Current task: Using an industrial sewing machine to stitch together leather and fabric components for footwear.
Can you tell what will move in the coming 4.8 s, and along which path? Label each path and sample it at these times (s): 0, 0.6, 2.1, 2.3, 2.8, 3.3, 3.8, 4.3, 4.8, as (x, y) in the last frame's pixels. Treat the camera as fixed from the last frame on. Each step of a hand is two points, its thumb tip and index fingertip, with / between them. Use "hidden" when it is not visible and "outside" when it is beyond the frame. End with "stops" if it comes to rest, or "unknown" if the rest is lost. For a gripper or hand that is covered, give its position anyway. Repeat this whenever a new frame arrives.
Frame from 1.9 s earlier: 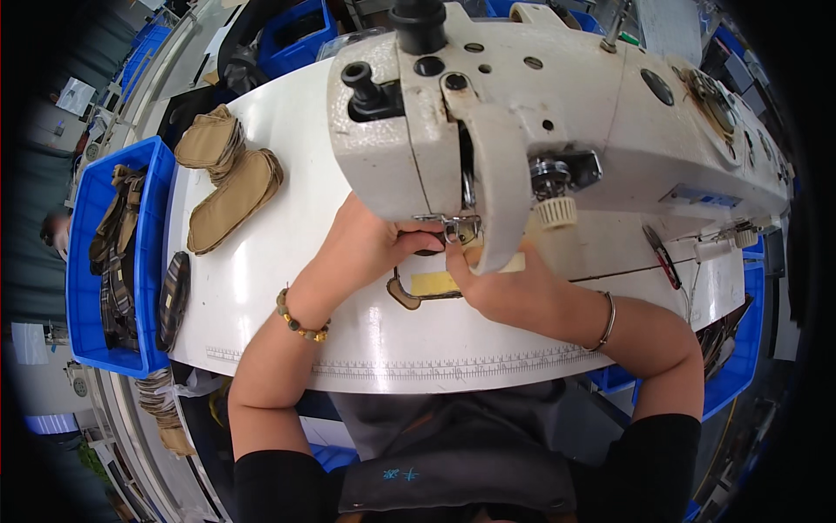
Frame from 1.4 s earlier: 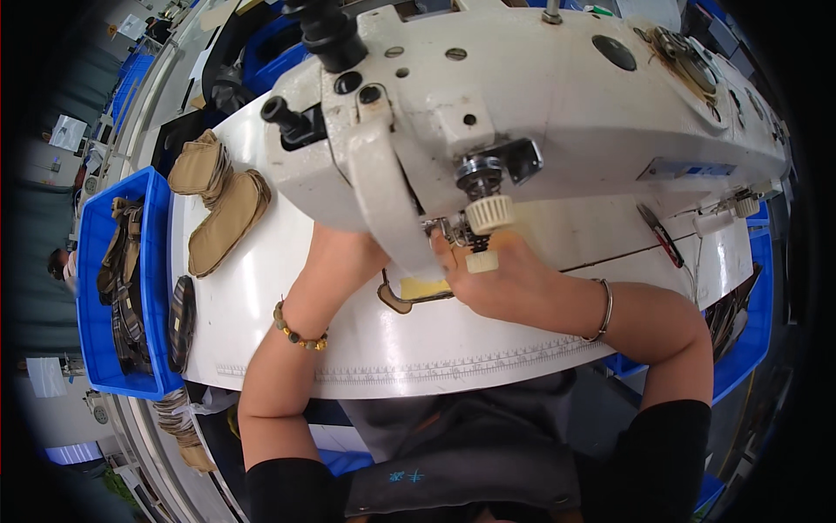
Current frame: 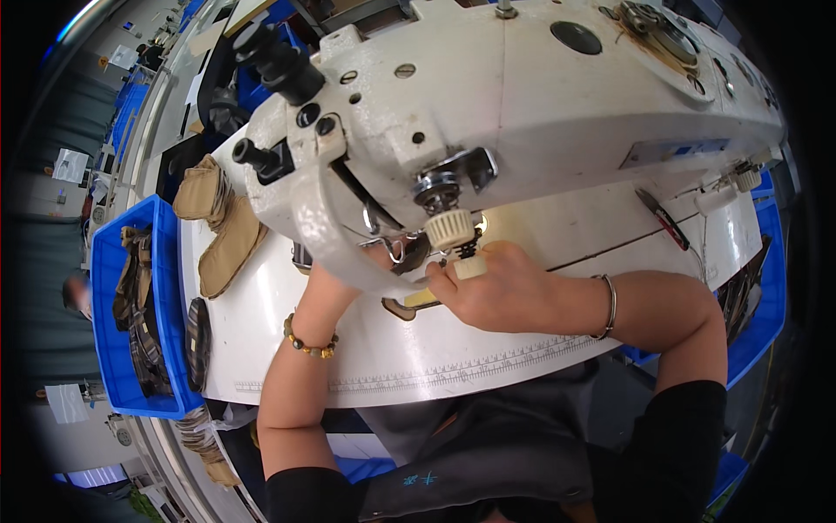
plaid and tan stitched fabric piece: (353, 258) (358, 268) (338, 268) (385, 271) (386, 275) (402, 310) (371, 286) (370, 291) (406, 284)
left hand: (394, 231)/(394, 214) (404, 238)/(398, 216) (401, 278)/(407, 254) (384, 275)/(379, 256) (364, 251)/(376, 234) (414, 272)/(431, 251) (400, 274)/(421, 254) (405, 271)/(420, 252) (408, 274)/(411, 250)
right hand: (457, 289)/(458, 283) (456, 292)/(460, 288) (458, 284)/(461, 283) (452, 278)/(451, 273) (451, 314)/(452, 310) (448, 307)/(439, 299) (459, 294)/(462, 290) (453, 299)/(455, 295) (461, 285)/(443, 269)

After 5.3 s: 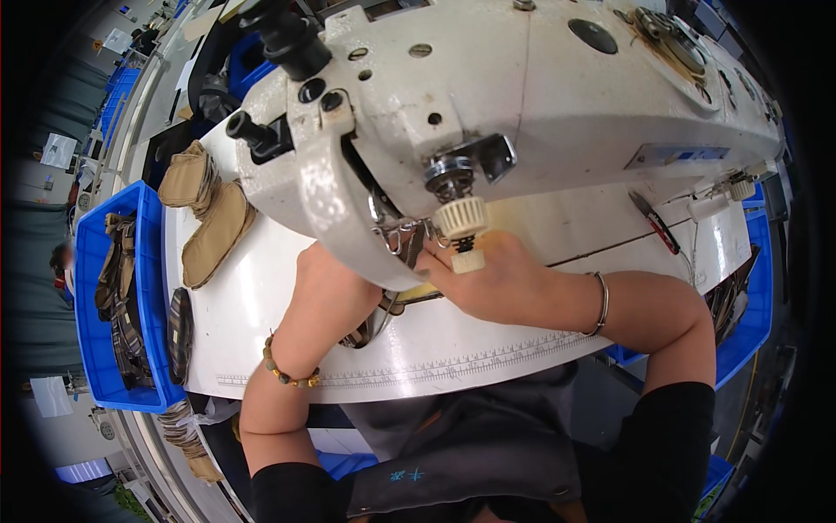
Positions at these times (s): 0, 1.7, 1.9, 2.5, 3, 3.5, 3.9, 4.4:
plaid and tan stitched fabric piece: (376, 301) (382, 307) (407, 327) (410, 323) (410, 324) (415, 307) (410, 268) (409, 260)
left hand: (379, 256)/(387, 245) (365, 262)/(376, 242) (417, 293)/(420, 281) (406, 281)/(416, 258) (413, 290)/(420, 266) (408, 285)/(417, 268) (414, 308)/(431, 284) (410, 285)/(422, 266)
right hand: (443, 275)/(440, 267) (437, 308)/(429, 293) (437, 312)/(430, 293) (446, 326)/(441, 305) (450, 323)/(448, 303) (455, 313)/(449, 290) (457, 341)/(452, 318) (454, 320)/(454, 302)

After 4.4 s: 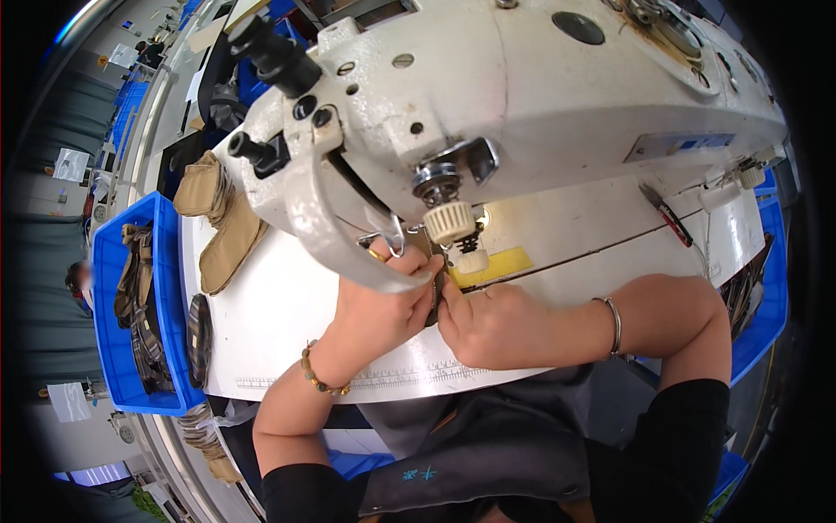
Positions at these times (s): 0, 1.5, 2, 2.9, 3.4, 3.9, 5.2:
plaid and tan stitched fabric piece: (421, 261) (419, 252) (418, 253) (416, 255) hidden hidden (351, 243)
left hand: (423, 286)/(433, 267) (426, 281)/(440, 270) (419, 250)/(418, 246) (412, 261)/(420, 245) (409, 268)/(425, 252) (412, 275)/(429, 255) (406, 256)/(401, 253)
right hand: (467, 319)/(466, 302) (465, 320)/(464, 300) (462, 293)/(468, 290) (459, 301)/(454, 288) (461, 303)/(447, 284) (463, 307)/(448, 287) (463, 281)/(445, 264)

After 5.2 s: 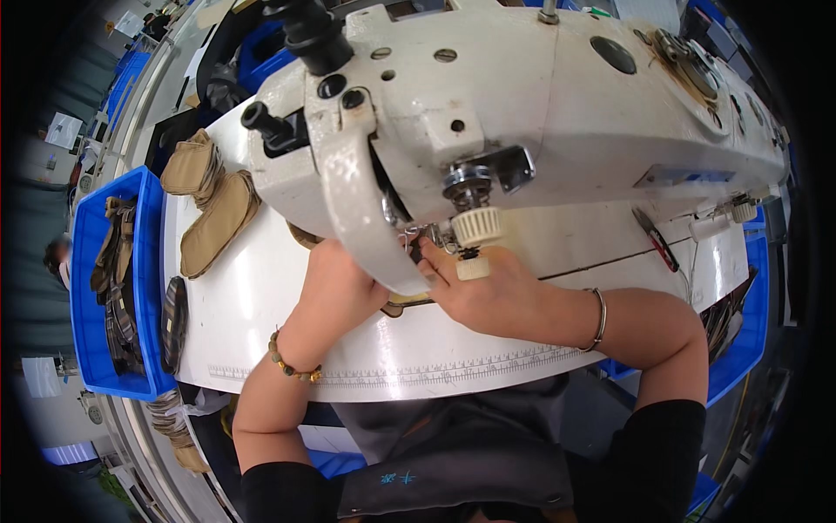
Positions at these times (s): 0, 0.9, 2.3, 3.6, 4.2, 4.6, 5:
plaid and tan stitched fabric piece: (340, 238) (406, 252) (342, 228) (327, 244) stops
left hand: (395, 256)/(390, 253) (386, 268)/(400, 248) (392, 260)/(403, 242) (397, 267)/(405, 249) (393, 267)/(405, 250) (387, 264)/(405, 249) (380, 259)/(398, 245)
right hand: (449, 286)/(432, 268) (450, 269)/(457, 264) (456, 276)/(441, 253) (457, 287)/(459, 281) (458, 284)/(462, 277) (457, 281)/(452, 264) (456, 278)/(452, 263)

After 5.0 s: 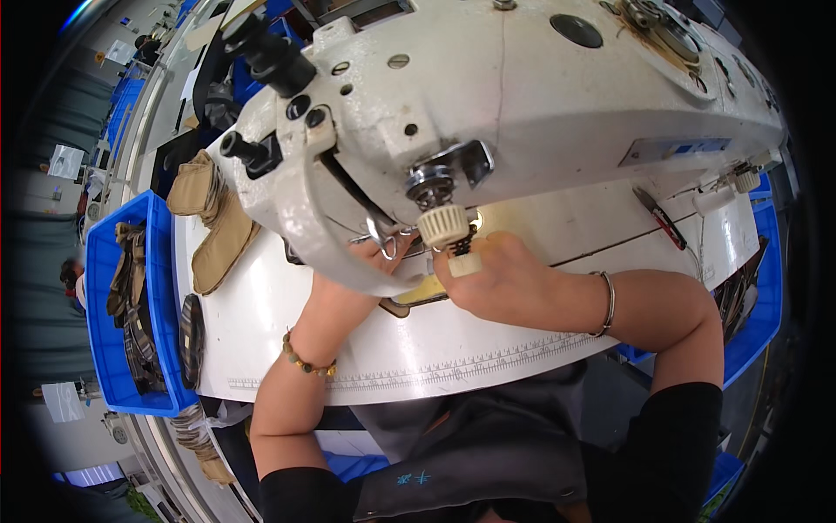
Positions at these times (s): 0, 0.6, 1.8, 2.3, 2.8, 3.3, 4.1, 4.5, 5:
plaid and tan stitched fabric piece: (333, 251) (359, 286) hidden hidden hidden hidden hidden hidden hidden
tan oval fabric panel: (223, 242) (223, 242) (229, 236) (320, 269) (358, 298) (358, 300) (351, 308) stops
dark plaid fabric upper: (192, 340) (192, 340) (192, 340) (192, 340) (190, 339) (168, 331) (416, 403) (416, 425) (417, 398)
left hand: (386, 262)/(402, 247) (400, 324)/(415, 304) (235, 237)/(231, 233) (331, 269)/(321, 270) (201, 309)/(189, 311) (188, 312)/(177, 318) (390, 368)/(394, 374) (401, 379)/(399, 401) (419, 372)/(411, 376)
right hand: (460, 274)/(456, 261) (455, 296)/(480, 292) (447, 331)/(448, 332) (449, 347)/(436, 341) (447, 332)/(416, 294) (445, 330)/(415, 298) (430, 382)/(409, 369) (444, 414)/(444, 401) (446, 401)/(441, 383)

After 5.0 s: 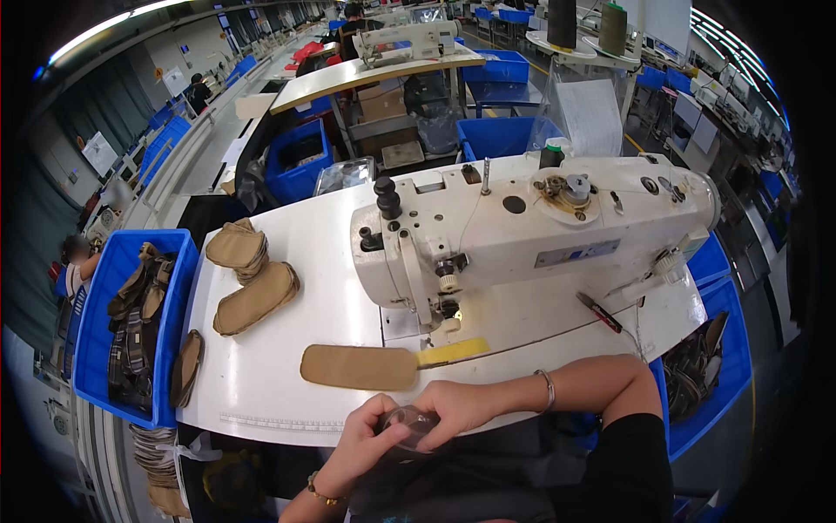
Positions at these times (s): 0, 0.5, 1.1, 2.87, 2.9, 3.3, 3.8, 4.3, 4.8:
tan oval fabric panel: (359, 367) (359, 367) (359, 367) (344, 343) stops
dark plaid fabric upper: (402, 441) (414, 441) (420, 429) (362, 363) (362, 363) (359, 359) stops
left hand: (407, 420)/(398, 425) (421, 434)/(404, 424) (424, 437)/(415, 433) (397, 340)/(399, 334) (396, 340)/(397, 334) (396, 336)/(397, 334) (403, 337)/(401, 333) (403, 339)/(401, 335) (412, 339)/(403, 329)
right hand: (425, 450)/(420, 439) (408, 425)/(414, 425) (406, 404)/(412, 403) (429, 375)/(421, 359) (429, 374)/(420, 357) (434, 385)/(422, 366) (419, 369)/(416, 358) (433, 379)/(422, 365) (431, 380)/(422, 367)

